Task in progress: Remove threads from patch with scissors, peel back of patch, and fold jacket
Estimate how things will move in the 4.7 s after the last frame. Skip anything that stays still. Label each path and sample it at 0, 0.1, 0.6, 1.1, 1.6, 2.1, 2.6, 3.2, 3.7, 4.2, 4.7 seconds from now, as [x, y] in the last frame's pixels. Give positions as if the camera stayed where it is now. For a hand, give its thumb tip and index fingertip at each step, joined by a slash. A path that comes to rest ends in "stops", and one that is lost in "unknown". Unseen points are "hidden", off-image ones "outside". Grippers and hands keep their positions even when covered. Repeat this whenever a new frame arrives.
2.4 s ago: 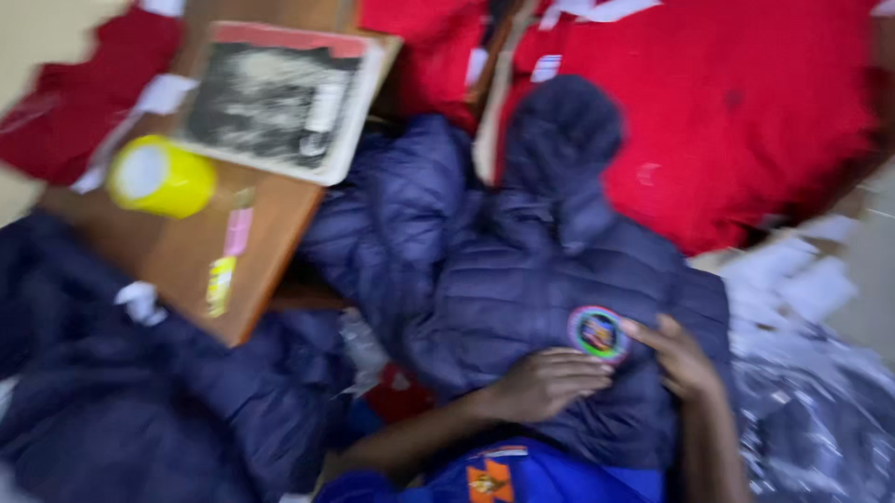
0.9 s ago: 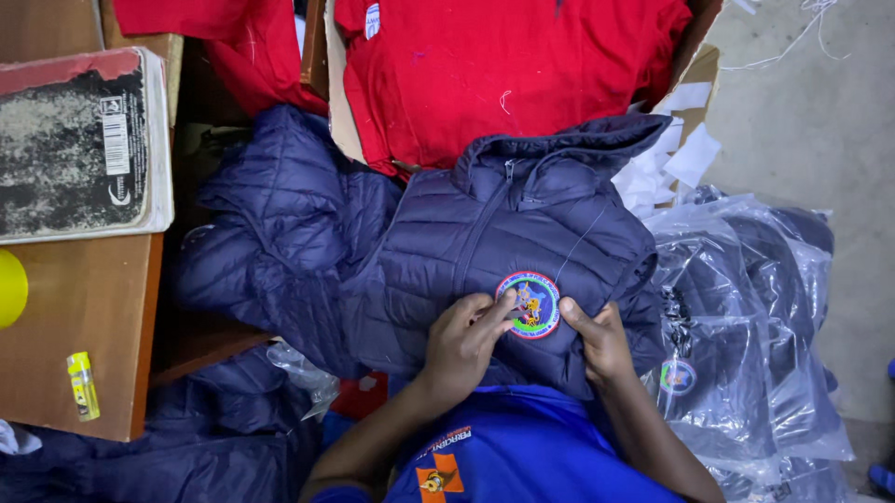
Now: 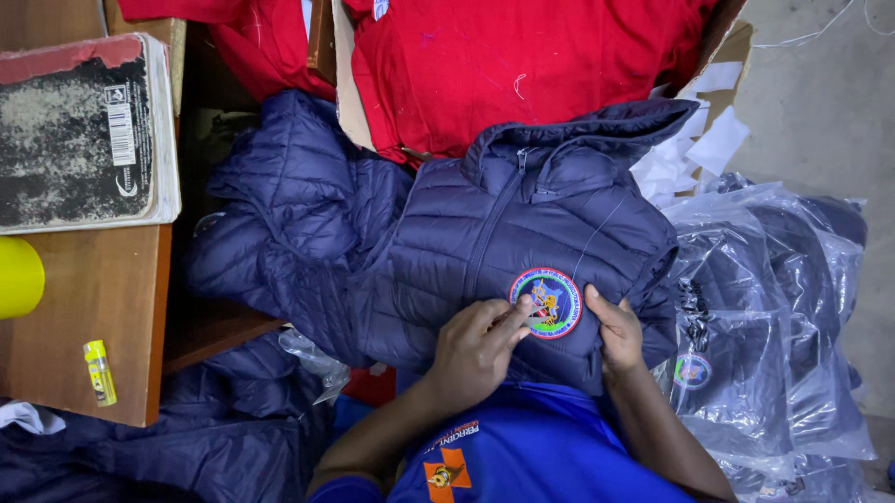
left hand: [529, 329]/[533, 300] [531, 329]/[535, 301] [544, 338]/[551, 315] [529, 324]/[531, 297] [524, 324]/[527, 303] [521, 321]/[526, 302] [518, 322]/[519, 300] [513, 321]/[514, 302] stops
right hand: [597, 296]/[589, 277] [593, 298]/[585, 279] [592, 300]/[588, 286] [599, 303]/[594, 282] [594, 304]/[592, 278] [594, 306]/[591, 281] [595, 307]/[594, 281] [582, 309]/[590, 278] [584, 311]/[590, 281] stops

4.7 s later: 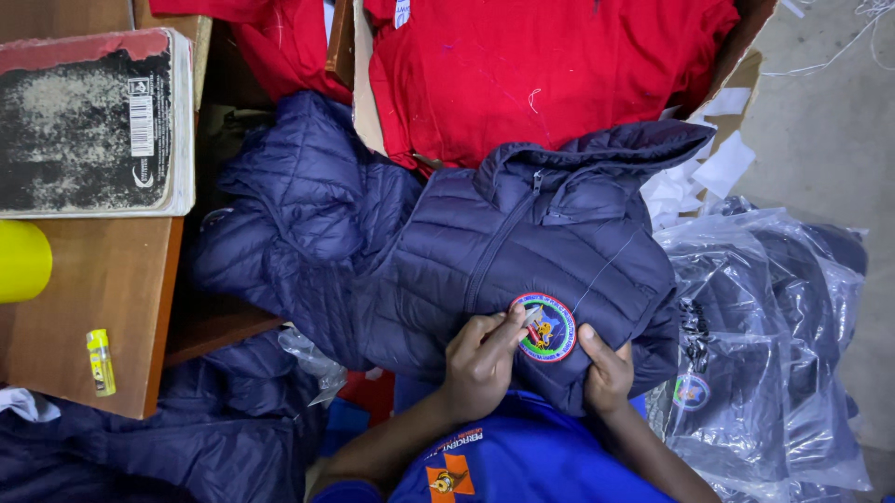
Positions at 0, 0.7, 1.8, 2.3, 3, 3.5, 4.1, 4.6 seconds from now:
right hand: [587, 328]/[591, 299] [593, 321]/[599, 294] [612, 311]/[586, 294] [608, 319]/[589, 302] [601, 324]/[591, 300] [596, 327]/[587, 304] stops

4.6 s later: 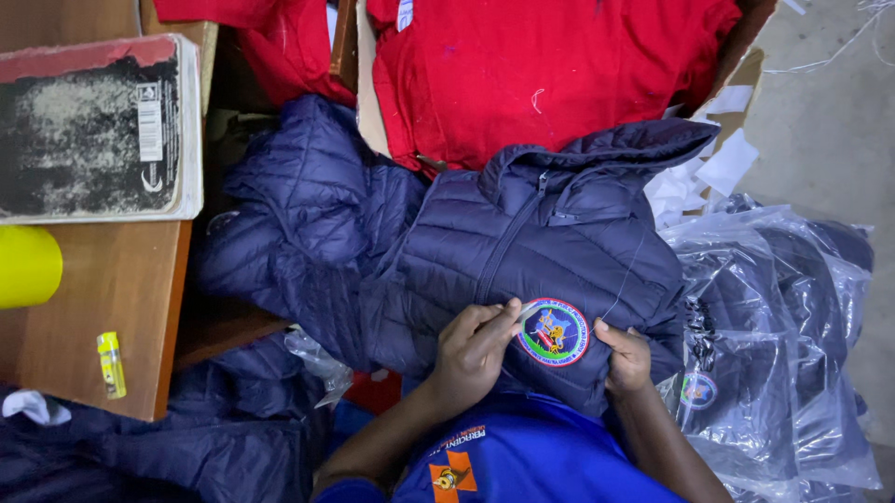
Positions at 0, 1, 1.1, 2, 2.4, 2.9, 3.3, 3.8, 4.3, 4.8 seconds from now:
left hand: [518, 324]/[520, 304] [522, 342]/[516, 315] stops
right hand: [599, 322]/[588, 304] [609, 317]/[605, 293] [610, 316]/[606, 290] [621, 315]/[595, 298] [621, 319]/[607, 297] [620, 326]/[604, 302] [630, 317]/[592, 293] stops

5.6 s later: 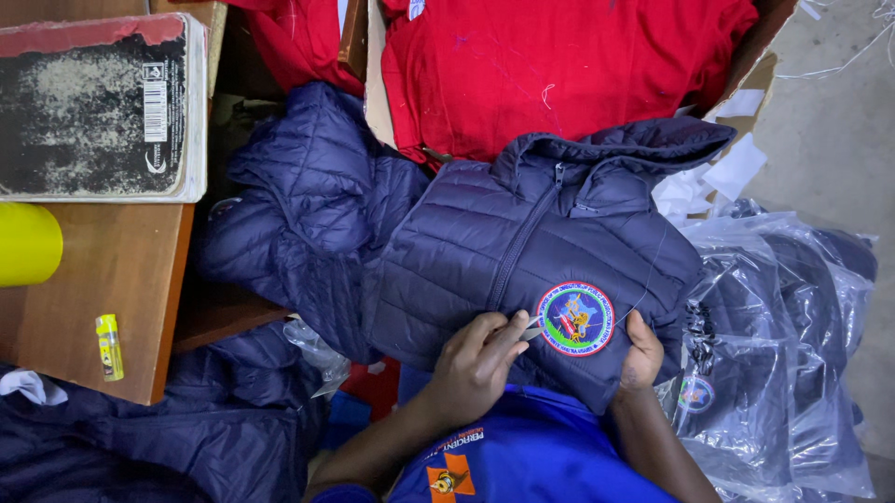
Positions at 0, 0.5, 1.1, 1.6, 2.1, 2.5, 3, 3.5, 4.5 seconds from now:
left hand: [521, 343]/[522, 316] [538, 354]/[531, 322] [531, 335]/[523, 311] [534, 339]/[532, 315] [529, 334]/[528, 313] [533, 339]/[536, 315] [571, 307]/[590, 314] [557, 337]/[554, 310] [539, 333]/[534, 312]
right hand: [634, 316]/[598, 288] [632, 313]/[606, 284] [607, 310]/[608, 296] [605, 302]/[591, 289] [596, 324]/[603, 304] [598, 316]/[596, 301] [634, 311]/[609, 302] [650, 318]/[669, 317] [575, 319]/[570, 327]

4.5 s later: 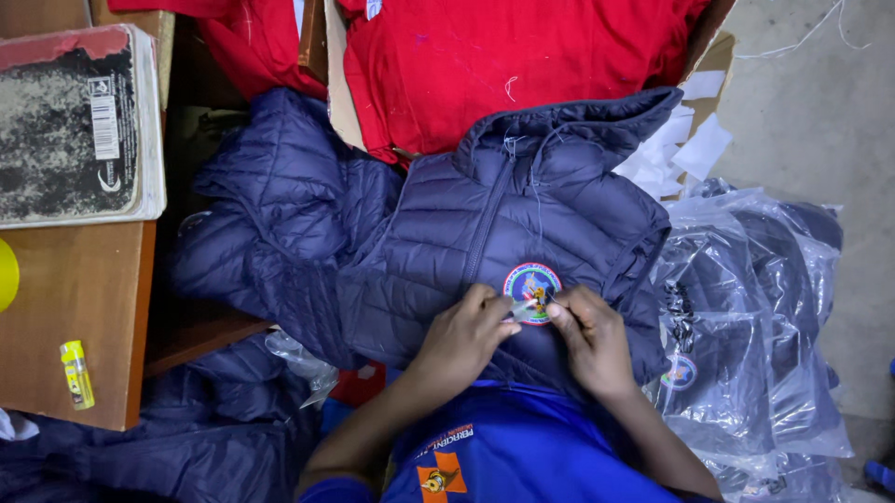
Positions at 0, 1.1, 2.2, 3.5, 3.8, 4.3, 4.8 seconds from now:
small pink thread snips: [516, 310] [473, 305] hidden [505, 310] [506, 308] [503, 304] [501, 311]
left hand: [516, 324]/[511, 304] [498, 321]/[492, 278] [451, 223]/[405, 181] [516, 334]/[534, 307] [515, 330]/[531, 311] [513, 323]/[535, 308] [510, 331]/[528, 311]
right hand: [551, 307]/[548, 316] [606, 283]/[630, 276] [541, 344]/[544, 318] [558, 292]/[564, 273] [561, 291]/[565, 276] [557, 292]/[561, 274] [551, 294]/[555, 274]

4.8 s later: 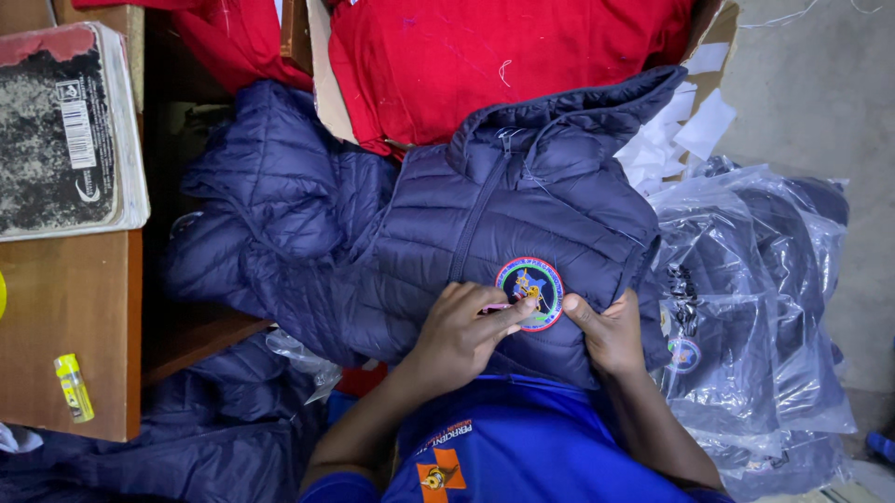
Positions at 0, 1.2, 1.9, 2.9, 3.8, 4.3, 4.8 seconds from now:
small pink thread snips: [506, 307] [506, 307] [506, 306] [506, 307] [510, 318] [521, 317] [524, 318]

